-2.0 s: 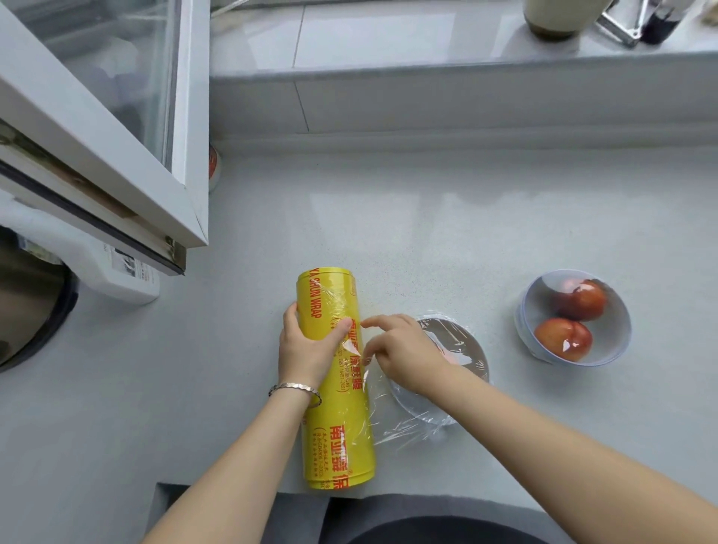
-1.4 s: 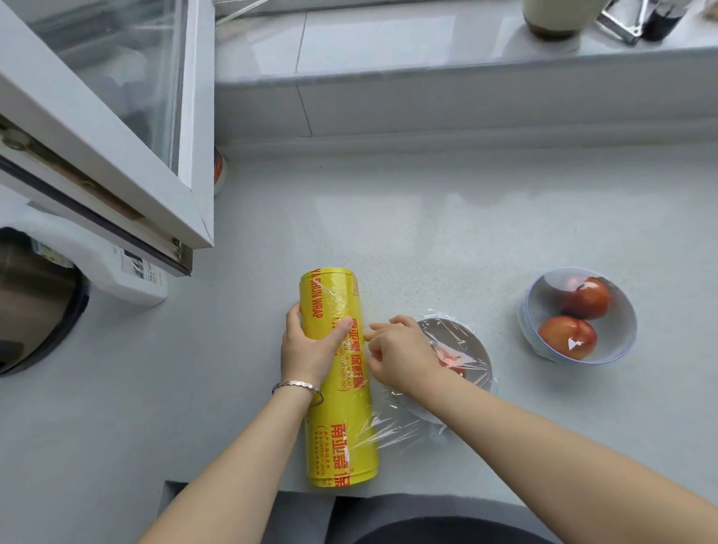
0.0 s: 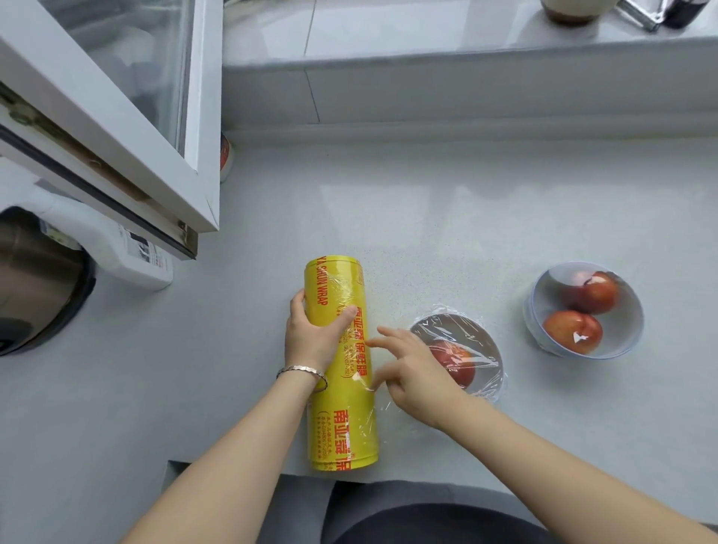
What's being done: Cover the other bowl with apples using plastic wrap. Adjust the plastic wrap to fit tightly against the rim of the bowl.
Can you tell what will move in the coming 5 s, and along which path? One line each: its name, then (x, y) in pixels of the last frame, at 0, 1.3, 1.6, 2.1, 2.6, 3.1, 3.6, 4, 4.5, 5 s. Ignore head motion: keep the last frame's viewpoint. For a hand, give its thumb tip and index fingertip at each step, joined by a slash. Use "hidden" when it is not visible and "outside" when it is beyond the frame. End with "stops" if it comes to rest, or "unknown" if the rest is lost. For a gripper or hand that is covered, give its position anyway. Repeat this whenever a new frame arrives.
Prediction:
yellow roll of plastic wrap: (340, 362) (345, 363) (345, 363) (346, 363) (336, 353) (363, 341) (398, 347) (369, 285) (336, 171) (336, 170)
clear sheet of plastic wrap: (447, 361) (452, 370) (453, 373) (455, 372) (467, 371) (467, 371) (467, 371) (467, 371) (462, 361) (460, 363)
left hand: (353, 305)/(308, 287) (369, 357)/(318, 329) (367, 355)/(318, 330) (366, 353)/(318, 328) (347, 338)/(320, 328) (364, 305)/(360, 304) (415, 340)/(382, 291) (404, 287)/(349, 245) (371, 196)/(306, 179) (402, 314)/(376, 325)
right hand: (387, 374)/(368, 395) (399, 401)/(386, 423) (359, 406)/(374, 413) (398, 414)/(400, 420) (416, 433)/(409, 437) (343, 388)/(387, 293) (389, 214)/(398, 226) (431, 228)/(420, 252) (457, 309)/(450, 301) (471, 314)/(464, 307)

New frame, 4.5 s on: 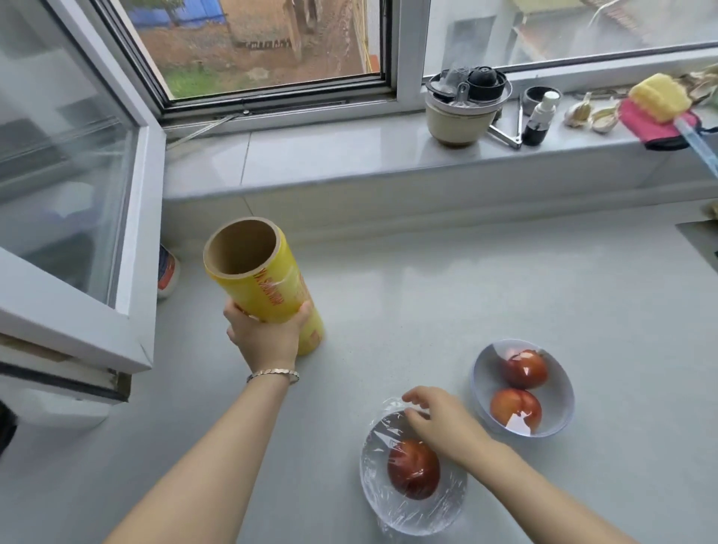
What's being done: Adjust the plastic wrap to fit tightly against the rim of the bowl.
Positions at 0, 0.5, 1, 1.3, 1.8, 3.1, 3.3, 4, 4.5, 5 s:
white bowl with one apple: (413, 471) (413, 471) (395, 470) (390, 479) (388, 479) (388, 479) (383, 468) (392, 480) stops
clear sheet of plastic wrap: (413, 468) (413, 469) (394, 468) (389, 477) (389, 478) (388, 476) (382, 469) (384, 472) (386, 482) (390, 486)
left hand: (308, 306)/(246, 297) (352, 420)/(331, 432) (364, 443)/(356, 433) (351, 427)/(350, 430) (349, 422)/(352, 431) (335, 426)/(338, 445) (318, 417)/(334, 430) (316, 420)/(330, 430) (335, 429)/(341, 434) (421, 508)/(351, 418)
right hand: (405, 405)/(399, 395) (420, 408)/(414, 399) (433, 482)/(432, 474) (408, 431)/(402, 409) (379, 423)/(386, 422) (382, 408)/(384, 419) (375, 396)/(386, 402) (393, 385)/(398, 398) (401, 385)/(398, 419) (391, 430)/(399, 430)

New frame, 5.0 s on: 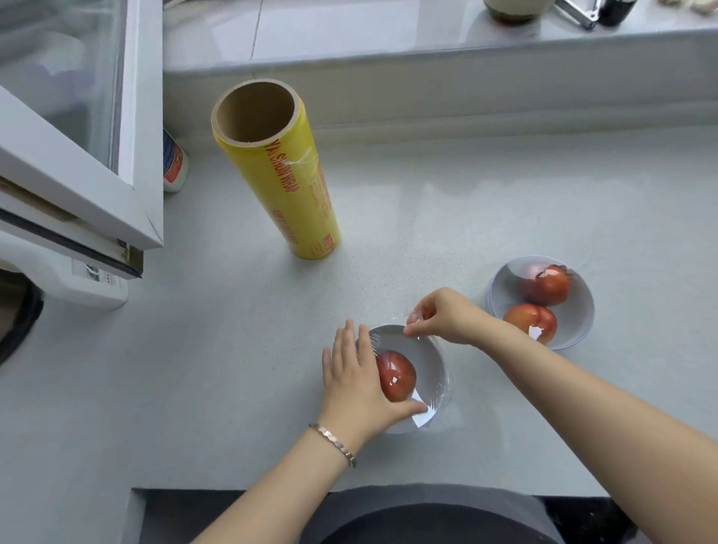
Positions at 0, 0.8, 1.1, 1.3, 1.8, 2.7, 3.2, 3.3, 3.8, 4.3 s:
white bowl with one apple: (395, 378) (404, 377) (405, 375) (404, 375) (403, 374) (375, 369) stops
clear sheet of plastic wrap: (397, 376) (406, 375) (407, 371) (407, 370) (406, 371) (379, 369) stops
left hand: (425, 399)/(362, 317) (444, 420)/(383, 320) (444, 421)/(374, 337) (442, 422)/(373, 340) (445, 423)/(374, 338) (415, 414)/(375, 305) stops
right hand: (401, 332)/(409, 332) (397, 313)/(411, 335) (408, 303)/(411, 327) (414, 297)/(415, 320) (415, 320)/(434, 322) (411, 336)/(410, 345) (415, 352)/(417, 367) (415, 356)/(414, 367) (457, 338)/(452, 348) (446, 349)/(444, 357)

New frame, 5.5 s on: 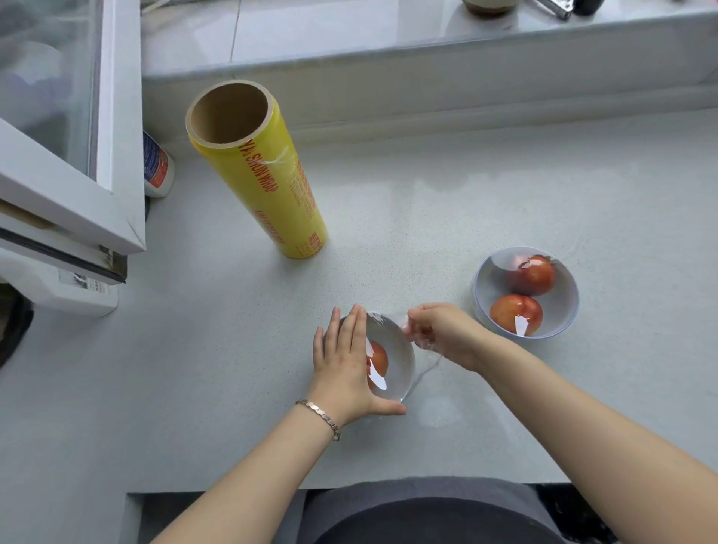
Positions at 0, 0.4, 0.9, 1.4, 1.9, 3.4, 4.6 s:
left hand: (407, 401)/(357, 301) (406, 404)/(362, 302) (406, 403)/(362, 299) (407, 403)/(390, 304) (398, 404)/(376, 300) (405, 390)/(340, 303) (404, 392)/(332, 304)
right hand: (408, 318)/(409, 324) (383, 307)/(392, 328) (398, 294)/(399, 307) (409, 309)/(413, 343) (396, 325)/(412, 336) (413, 304)/(414, 315) (389, 300)/(394, 315)

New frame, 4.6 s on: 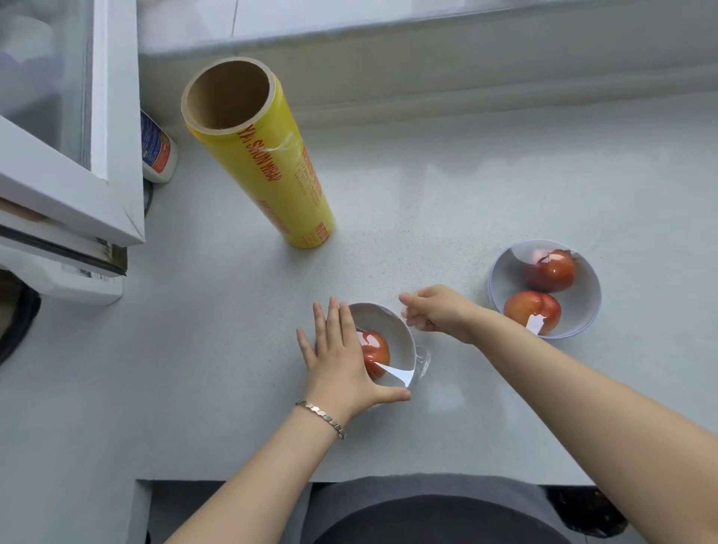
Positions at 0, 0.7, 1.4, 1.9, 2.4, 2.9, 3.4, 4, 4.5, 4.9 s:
white bowl with one apple: (363, 354) (369, 359) (370, 357) (366, 352) (366, 354) (369, 350) (360, 345) (362, 342) (357, 335) (355, 336)
clear sheet of plastic wrap: (368, 352) (373, 357) (373, 356) (369, 350) (372, 351) (373, 348) (364, 343) (371, 340) (358, 335) (358, 334)
left hand: (412, 391)/(339, 298) (403, 404)/(382, 297) (402, 402)/(381, 296) (420, 372)/(341, 298) (386, 409)/(390, 298) (391, 400)/(385, 293) (375, 399)/(353, 283) (384, 392)/(374, 282) (399, 383)/(337, 286) (387, 394)/(365, 282)
right hand: (398, 294)/(403, 310) (399, 303)/(415, 313) (396, 306)/(412, 317) (414, 332)/(406, 356) (435, 334)/(429, 349) (435, 322)/(432, 327) (403, 318)/(405, 334) (428, 315)/(430, 325) (408, 316)/(396, 341) (405, 311)/(399, 324)

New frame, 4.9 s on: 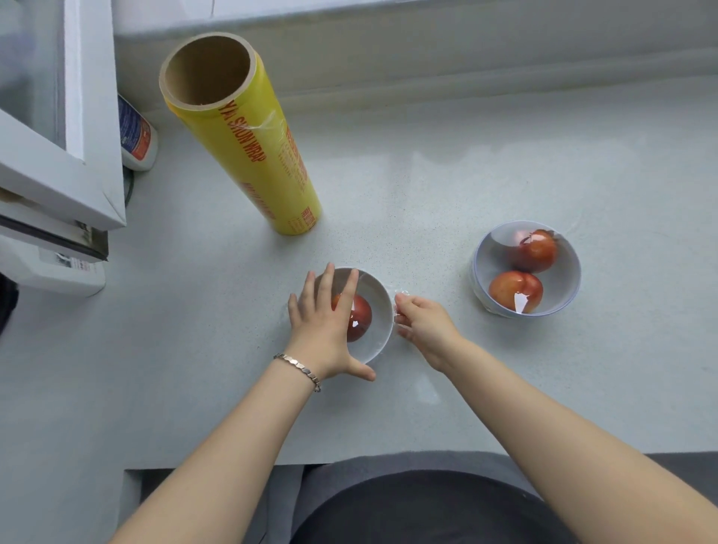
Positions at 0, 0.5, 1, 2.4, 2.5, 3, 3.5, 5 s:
white bowl with one apple: (343, 319) (344, 320) (343, 320) (349, 318) (349, 320) (359, 337) (375, 376) (387, 367)
clear sheet of plastic wrap: (347, 317) (347, 319) (348, 319) (352, 317) (354, 319) (360, 333) (378, 374) (389, 379)
left hand: (376, 375)/(353, 265) (379, 370)/(351, 267) (379, 371)/(352, 267) (393, 361)/(343, 267) (389, 354)/(335, 268) (328, 287)/(314, 321) (352, 333)/(351, 316) (368, 347)/(362, 308)
right hand: (393, 294)/(387, 307) (384, 298)/(388, 311) (399, 326)/(401, 325) (396, 280)/(399, 295) (403, 277)/(404, 303) (393, 315)/(383, 313) (420, 352)/(403, 320) (405, 404)/(398, 312)

